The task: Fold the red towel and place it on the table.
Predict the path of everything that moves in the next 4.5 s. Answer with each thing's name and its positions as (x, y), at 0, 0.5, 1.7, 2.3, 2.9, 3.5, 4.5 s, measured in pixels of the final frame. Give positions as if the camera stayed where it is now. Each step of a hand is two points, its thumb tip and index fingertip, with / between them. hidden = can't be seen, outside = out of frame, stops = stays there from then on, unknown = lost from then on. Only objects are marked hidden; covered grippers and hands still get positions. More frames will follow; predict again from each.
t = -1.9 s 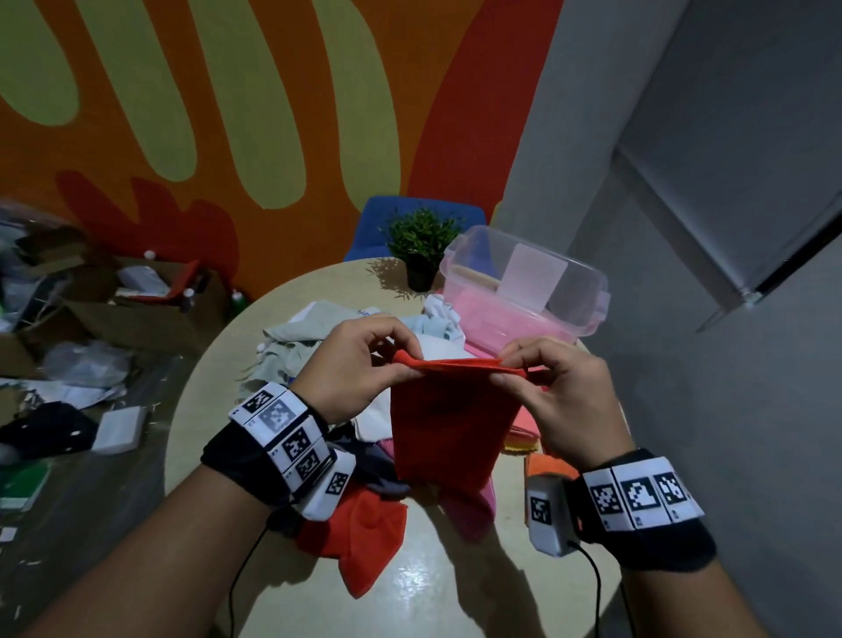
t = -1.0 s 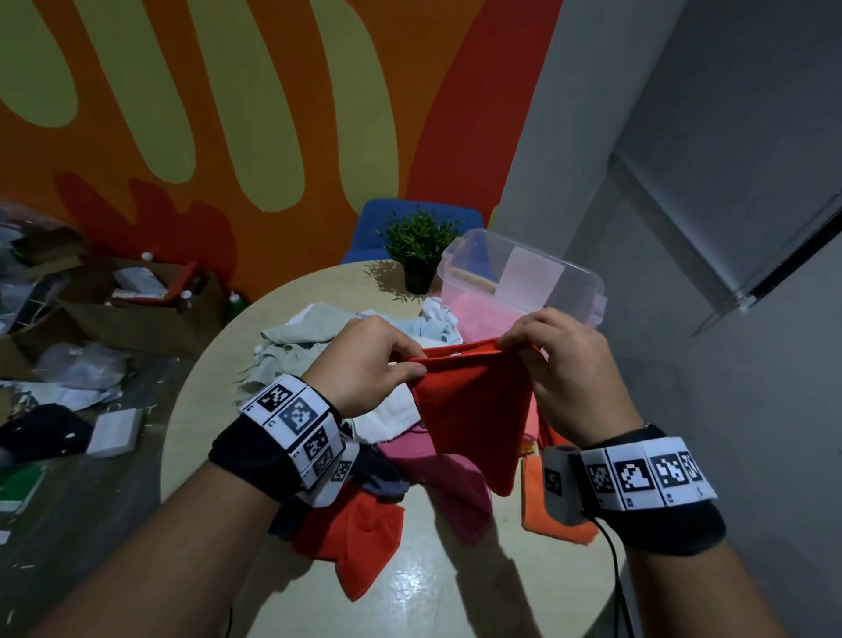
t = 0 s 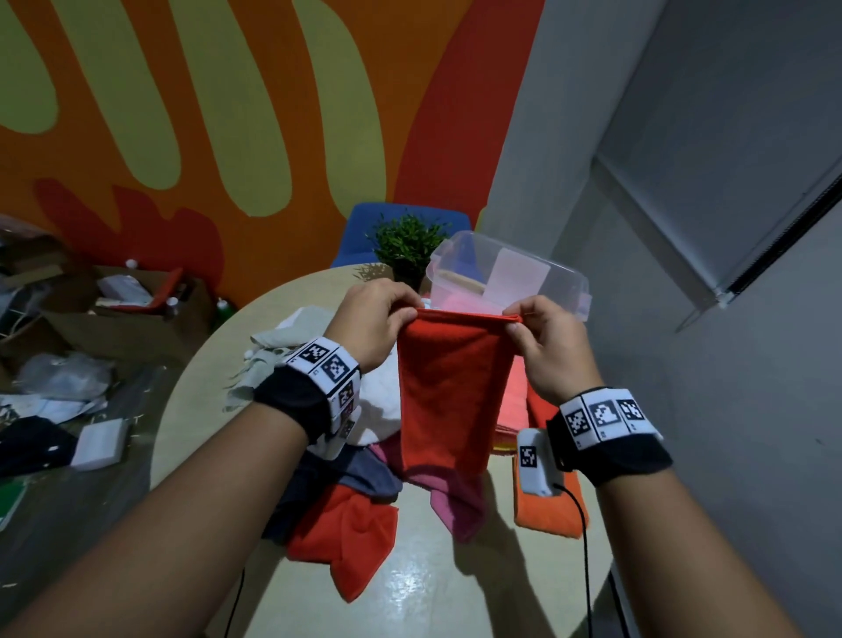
red towel: (450, 392) (434, 445) (424, 469) (428, 505) (427, 499) (442, 466) (503, 449)
left hand: (413, 310)/(422, 308) (400, 461)/(403, 462) (405, 489)/(414, 478) (407, 483)/(398, 446) (400, 471)/(399, 470) (401, 458)/(413, 454) (489, 405)/(495, 390)
right hand: (508, 325)/(499, 316) (493, 464)/(488, 472) (454, 505)/(448, 484) (455, 480)/(476, 447) (458, 495)/(461, 487) (483, 467)/(483, 468) (510, 454)/(521, 433)

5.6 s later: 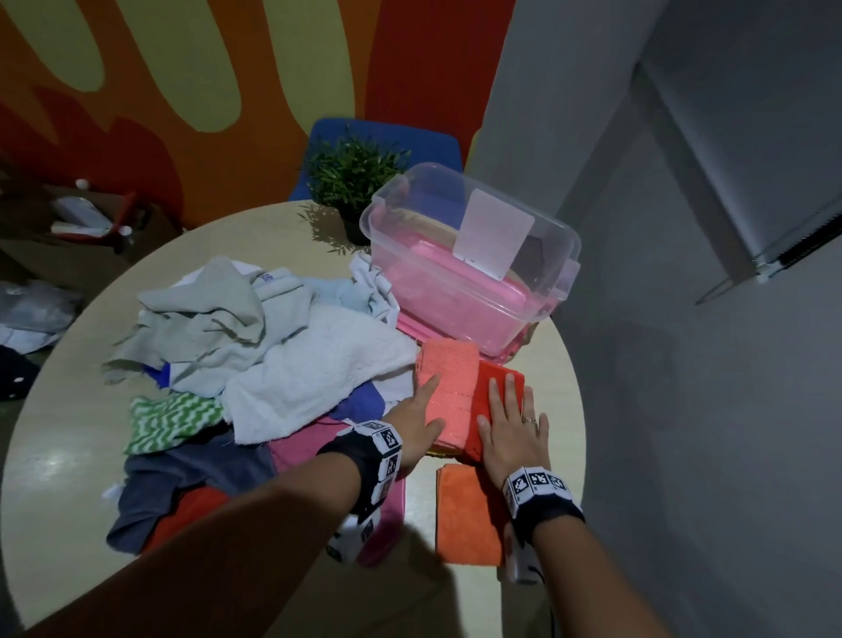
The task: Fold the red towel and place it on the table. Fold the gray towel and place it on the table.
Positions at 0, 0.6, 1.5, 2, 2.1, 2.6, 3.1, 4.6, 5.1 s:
red towel: (497, 399) (468, 434) stops
gray towel: (191, 474) (191, 474) (203, 469) (232, 483) (217, 483) (161, 470) (244, 424) (315, 564) (258, 568)
left hand: (442, 418)/(437, 369) (286, 452)/(301, 458) (218, 505)/(264, 463) (225, 485)/(219, 465) (211, 476)/(201, 463) (156, 387)/(137, 384) (133, 357)/(120, 342) (246, 522)/(254, 495) (288, 488)/(298, 467)
right hand: (483, 413)/(499, 378) (443, 415)/(446, 398) (263, 539)/(261, 538) (270, 487)/(260, 491) (285, 469)/(270, 477) (331, 424)/(316, 423) (458, 357)/(426, 347) (429, 587)/(425, 595) (274, 518)/(284, 444)

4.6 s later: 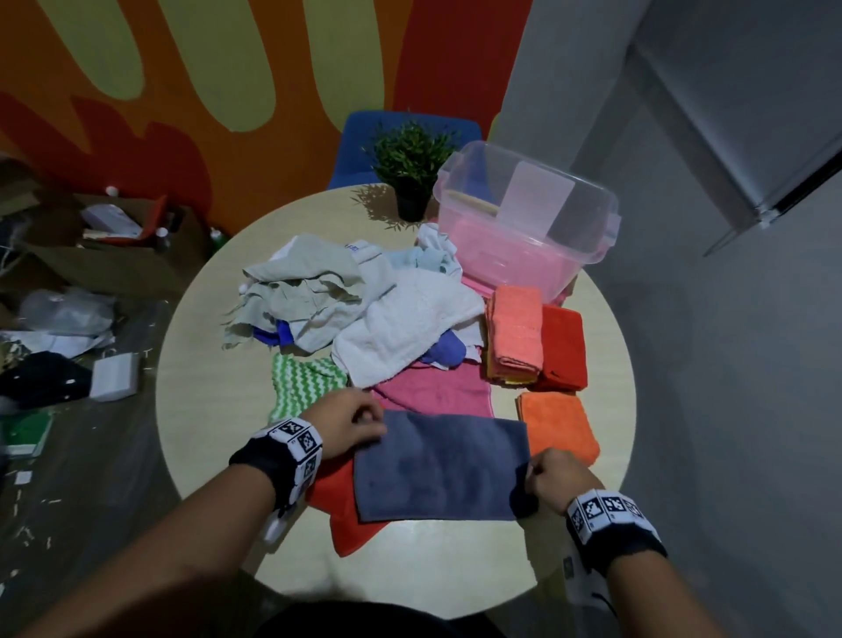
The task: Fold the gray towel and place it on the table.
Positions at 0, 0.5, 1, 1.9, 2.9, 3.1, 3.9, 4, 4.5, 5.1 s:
gray towel: (441, 467) (422, 451) (461, 403) (445, 348) (441, 437) (439, 423) (436, 410) (436, 408) (440, 423) (441, 420)
left hand: (382, 437)/(380, 419) (433, 393)/(440, 376) (413, 352)/(413, 348) (400, 267)/(408, 264) (402, 419)/(408, 418) (400, 386)/(399, 389) (419, 441)/(427, 432) (423, 435)/(426, 431) (415, 402)/(408, 406) (421, 418)/(419, 390)
right hand: (531, 479)/(528, 487) (425, 416)/(426, 360) (485, 355)/(489, 345) (520, 275)/(517, 272) (493, 425)/(485, 419) (485, 386)/(481, 375) (463, 447)/(452, 431) (466, 439)/(458, 430) (469, 407)/(470, 403) (455, 412)/(461, 384)

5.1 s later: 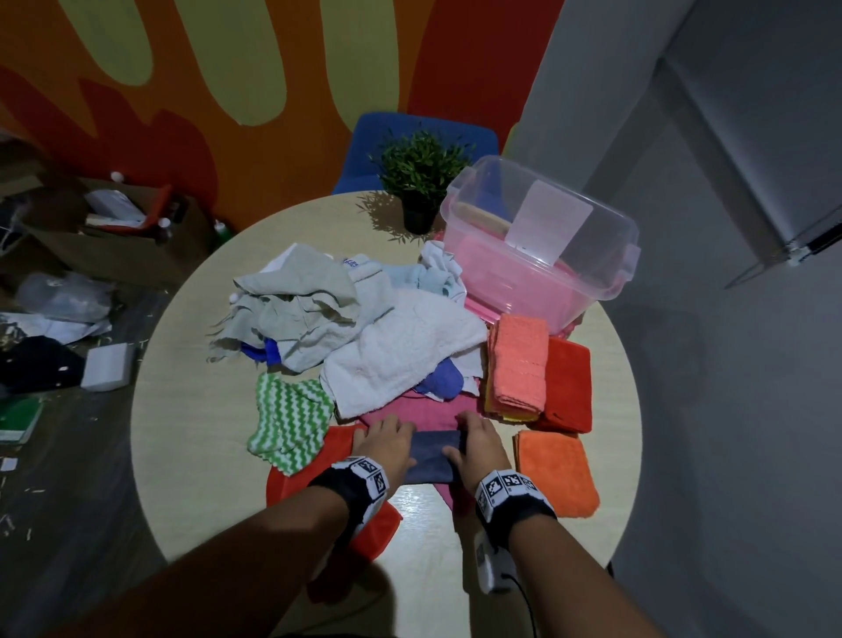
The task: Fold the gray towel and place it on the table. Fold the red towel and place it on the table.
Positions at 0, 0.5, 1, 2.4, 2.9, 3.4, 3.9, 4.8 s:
gray towel: (433, 456) (448, 452) (544, 410) (554, 370) (567, 385) stops
red towel: (322, 474) (322, 474) (322, 474) (322, 474) (322, 474) (338, 526) (370, 489) (433, 377)
left hand: (411, 452)/(411, 420) (437, 440)/(440, 421) (540, 424)/(511, 382) (527, 391)/(523, 343) (401, 416)/(422, 426) (328, 511)/(361, 488) (383, 485)/(381, 441) (338, 329)/(318, 314)
right hand: (448, 448)/(457, 416) (470, 488)/(463, 456) (551, 430)/(548, 387) (546, 375)/(553, 343) (491, 406)/(484, 401) (383, 529)/(382, 512) (427, 451)/(417, 440) (584, 342)/(574, 332)

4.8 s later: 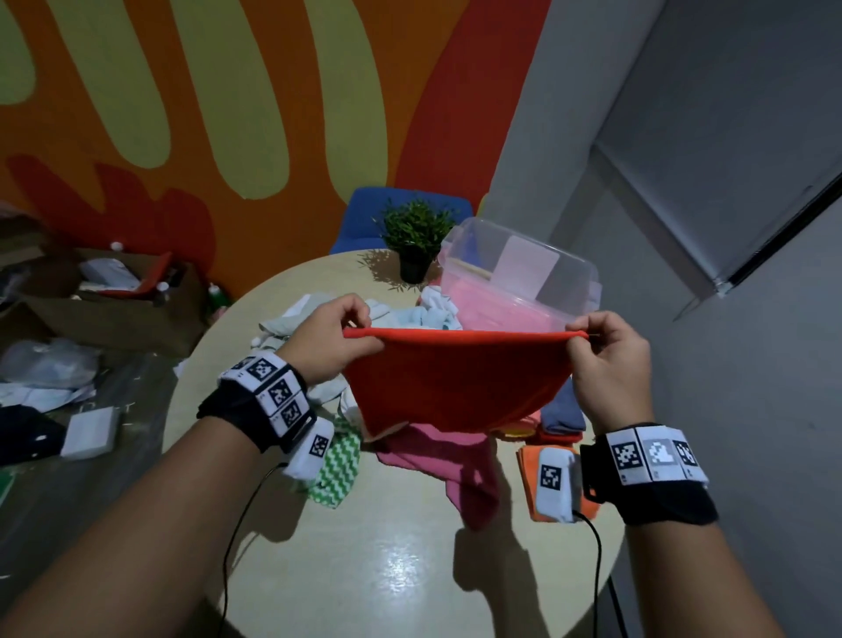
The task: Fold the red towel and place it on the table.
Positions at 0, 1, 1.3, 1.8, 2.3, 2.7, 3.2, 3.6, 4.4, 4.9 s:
red towel: (458, 378) (417, 478) (409, 525) (407, 511) (419, 506) (420, 476) (449, 422) (446, 411) (453, 381) (468, 364)
left hand: (378, 345)/(364, 331) (370, 483)/(344, 497) (344, 502)/(341, 518) (332, 461)/(332, 461) (429, 452)/(439, 426) (432, 412)/(454, 404) (442, 363)/(435, 369) (425, 365)/(442, 360) (429, 308)/(428, 296) (440, 293)/(447, 276)
right hand: (572, 339)/(565, 328) (507, 484)/(511, 494) (503, 515)/(500, 518) (482, 468)/(491, 467) (464, 458)/(454, 450) (461, 429)/(472, 423) (500, 375)/(489, 366) (510, 361)/(513, 364) (526, 334)/(535, 315) (548, 317)/(539, 294)

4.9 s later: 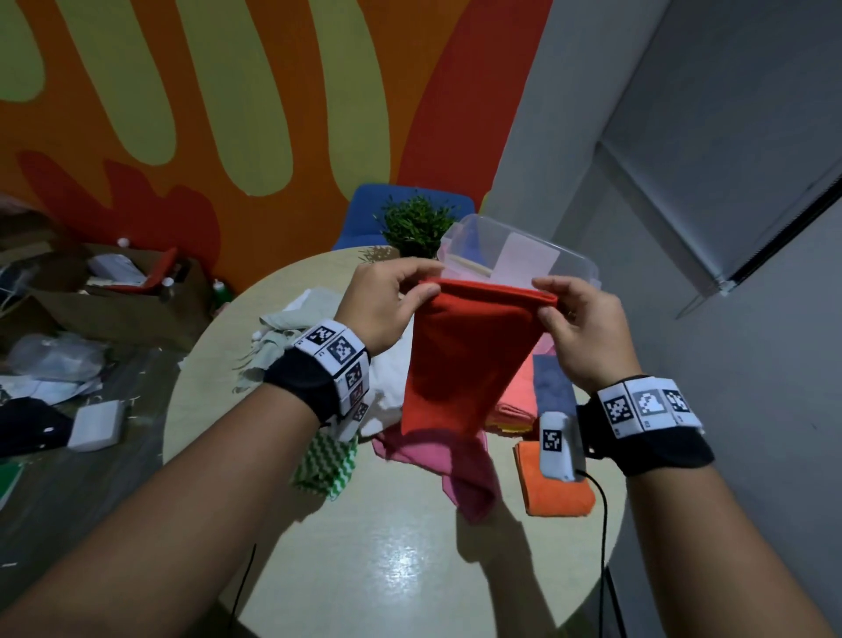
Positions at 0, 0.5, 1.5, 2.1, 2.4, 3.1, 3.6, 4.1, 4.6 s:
red towel: (463, 358) (436, 491) (433, 476) (426, 503) (420, 497) (421, 502) (433, 485) (438, 421) (476, 424)
left hand: (434, 286)/(441, 269) (398, 538)/(399, 531) (430, 509)/(426, 489) (400, 538)/(408, 517) (392, 492)/(400, 483) (427, 514)/(422, 471) (456, 477)/(456, 465) (434, 402)/(445, 401) (469, 386)/(466, 379)
right hand: (541, 311)/(531, 288) (480, 508)/(481, 523) (445, 515)/(446, 487) (452, 503)/(442, 495) (444, 474)/(448, 461) (429, 475)/(437, 467) (445, 447)/(445, 412) (426, 438)/(442, 395) (485, 453)/(476, 413)

